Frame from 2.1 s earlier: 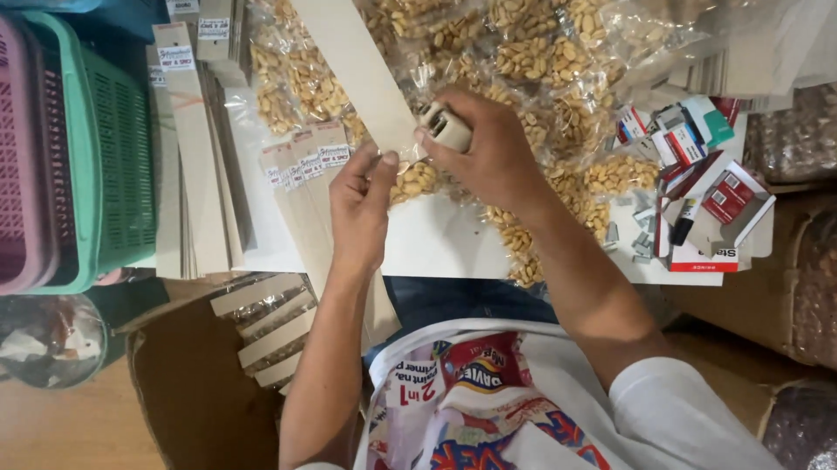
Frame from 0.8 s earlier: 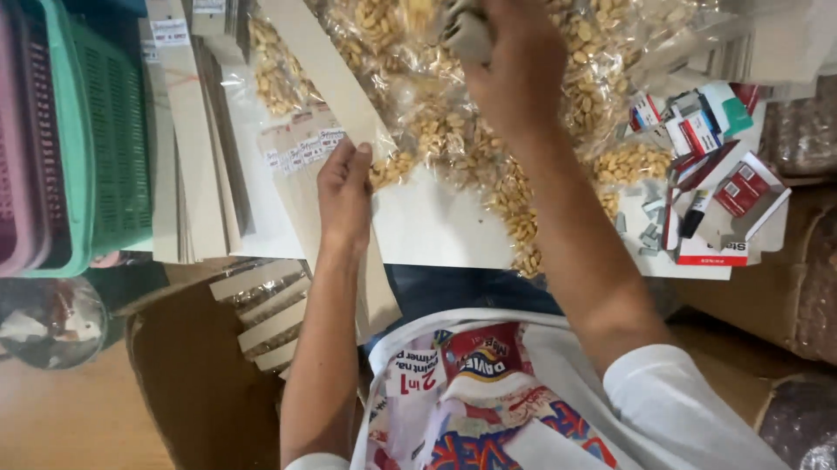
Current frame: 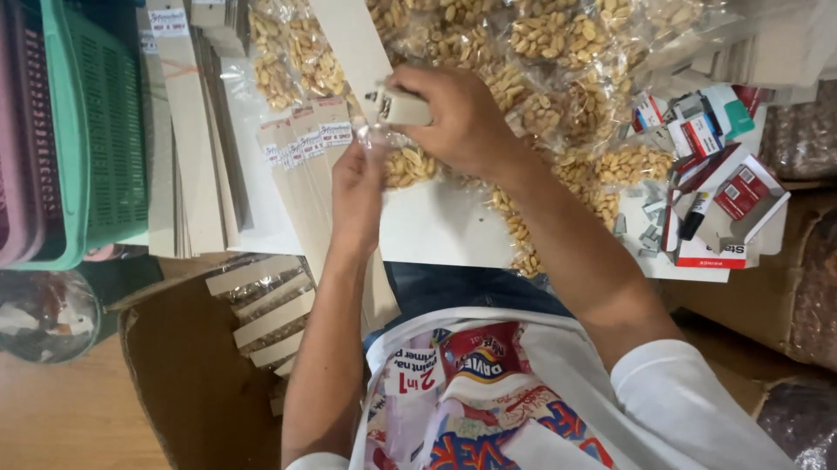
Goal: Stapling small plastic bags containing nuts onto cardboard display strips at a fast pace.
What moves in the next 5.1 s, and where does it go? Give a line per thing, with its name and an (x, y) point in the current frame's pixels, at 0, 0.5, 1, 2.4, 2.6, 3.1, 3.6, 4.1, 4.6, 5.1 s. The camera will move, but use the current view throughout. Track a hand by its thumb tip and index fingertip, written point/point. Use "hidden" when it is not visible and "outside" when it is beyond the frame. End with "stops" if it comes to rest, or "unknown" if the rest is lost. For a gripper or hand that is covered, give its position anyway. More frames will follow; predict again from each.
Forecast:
beige stapler: (400, 107) (407, 112) (415, 118) (412, 223) (424, 99) (465, 61) (419, 131) (456, 105) (501, 72) (414, 84)
labelled cardboard display strip: (356, 55) (403, 80) (297, 81) (334, 87) (325, 82) (324, 74) (363, 74) (392, 102) (333, 102) (362, 108)
small clear bag of nuts: (408, 162) (397, 170) (372, 185) hidden hidden hidden hidden hidden hidden hidden
small clear bag of nuts: hidden hidden (403, 150) (387, 189) (400, 187) (420, 197) (427, 216) hidden hidden hidden
small clear bag of nuts: hidden hidden hidden hidden hidden hidden (410, 180) (428, 203) (404, 187) hidden
small clear bag of nuts: hidden hidden hidden hidden hidden hidden hidden hidden (424, 108) (412, 180)
left hand: (382, 135)/(397, 124) (407, 172)/(414, 159) (331, 161)/(328, 152) (362, 165)/(382, 171) (363, 169)/(372, 204) (381, 171)/(400, 174) (356, 155)/(397, 142) (402, 181)/(397, 213) (371, 162)/(367, 146) (381, 161)/(398, 177)
right hand: (380, 127)/(383, 98) (418, 49)/(388, 72) (383, 159)/(383, 140) (385, 195)/(391, 191) (393, 103)/(394, 104) (463, 74)/(474, 23) (408, 152)/(415, 131) (417, 66)/(382, 107) (453, 92)/(460, 102) (384, 103)/(395, 112)

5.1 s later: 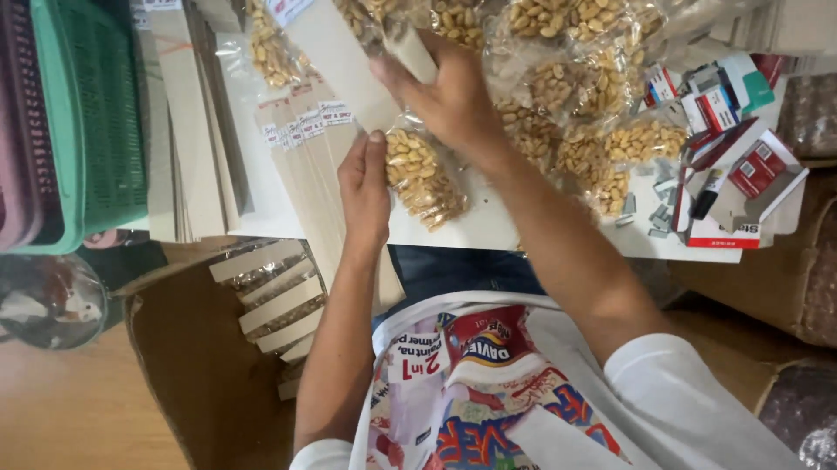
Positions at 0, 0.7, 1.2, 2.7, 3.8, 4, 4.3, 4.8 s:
beige stapler: (409, 50) (442, 57) (379, 53) (471, 163) (607, 44) (468, 77) (451, 59) (495, 35)
labelled cardboard display strip: (356, 78) (312, 97) (339, 91) (346, 106) (382, 93) (395, 86) (400, 88) (436, 102)
small clear bag of nuts: (409, 154) (383, 169) hidden hidden hidden hidden hidden hidden
small clear bag of nuts: hidden (376, 95) (389, 155) (405, 165) hidden hidden hidden hidden
small clear bag of nuts: hidden hidden hidden (379, 139) (414, 151) hidden hidden hidden
small clear bag of nuts: hidden hidden hidden hidden (478, 115) (425, 138) (429, 138) (449, 153)
left hand: (377, 136)/(395, 152) (340, 147)/(328, 141) (353, 132)/(367, 158) (343, 131)/(333, 119) (380, 123)/(373, 109) (375, 116)/(399, 100) (399, 116)/(415, 143) (416, 131)/(428, 146)
right hand: (378, 70)/(390, 82) (401, 88)/(415, 97) (350, 71)/(360, 61) (439, 189)/(437, 176) (538, 79)/(535, 85) (446, 99)/(447, 77) (425, 73)/(430, 72) (459, 32)/(453, 74)

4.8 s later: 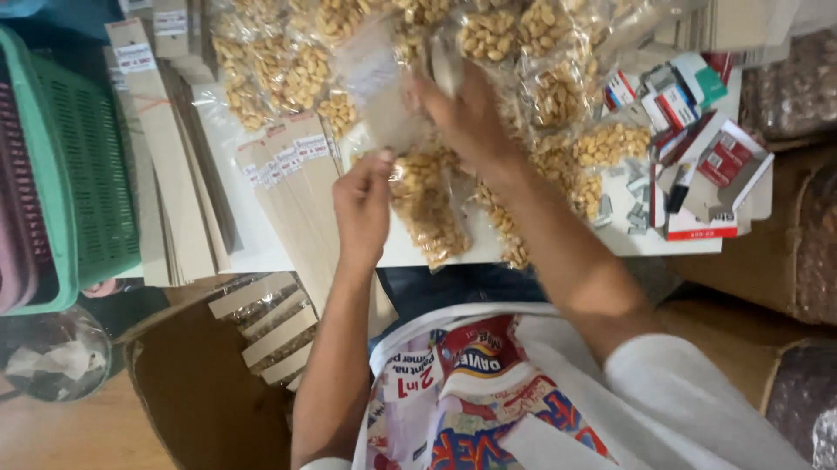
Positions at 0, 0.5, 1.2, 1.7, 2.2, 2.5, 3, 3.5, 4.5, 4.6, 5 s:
beige stapler: (445, 65) (458, 47) (418, 91) (450, 81) (488, 69) (466, 29) (415, 58) (395, 47) (469, 273) (457, 270) (424, 243)
labelled cardboard display strip: (399, 131) (363, 127) (389, 125) (391, 136) (369, 132) (369, 130) (387, 132) (387, 137) (355, 156) stops
small clear bag of nuts: (418, 176) (384, 166) hidden hidden hidden hidden hidden hidden hidden hidden hidden
small clear bag of nuts: hidden (461, 92) (405, 155) (416, 173) (386, 159) hidden hidden hidden hidden hidden hidden
small clear bag of nuts: hidden hidden hidden hidden (421, 134) (425, 78) (388, 141) (395, 151) (344, 145) stops
left hand: (384, 159)/(399, 172) (355, 142)/(350, 133) (345, 132)/(384, 111) (391, 150)/(378, 189) (350, 129)/(341, 115) (345, 132)/(335, 118) (327, 125)/(357, 107) (363, 133)/(359, 180) (313, 128)/(322, 152) (312, 128)/(316, 157) (312, 129)/(320, 151)
right hand: (409, 68)/(412, 104) (422, 93)/(424, 78) (407, 112)/(407, 86) (397, 24)/(370, 80) (446, 99)/(455, 106) (440, 38)/(459, 25) (390, 78)/(402, 74) (374, 18)/(356, 43) (463, 255)/(448, 248) (465, 255)/(444, 245) (433, 252)/(420, 219)

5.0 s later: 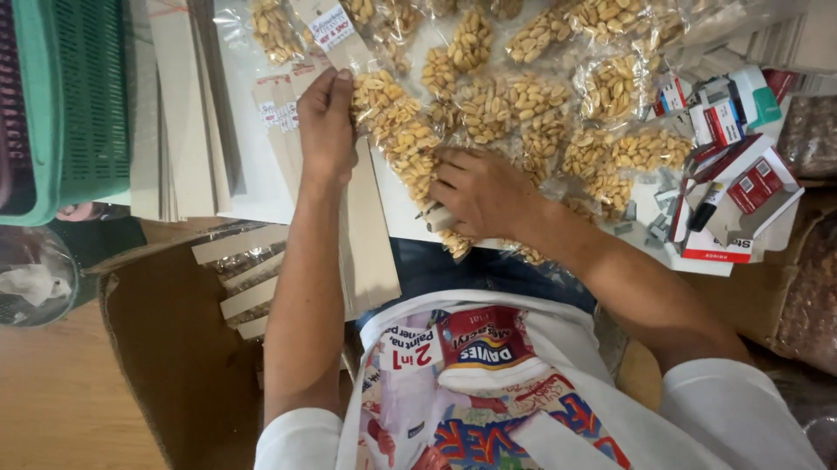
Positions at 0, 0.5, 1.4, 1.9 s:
beige stapler: (439, 217) (455, 201) (486, 176) hidden
labelled cardboard display strip: (382, 111) (382, 99) (180, 287) (239, 268)
left hand: (346, 72)/(350, 98) (347, 84)/(349, 109) (107, 365)/(145, 313) (417, 175)/(388, 118)
right hand: (447, 228)/(441, 192) (452, 205)/(444, 175) (485, 170)/(478, 158) (432, 151)/(465, 98)

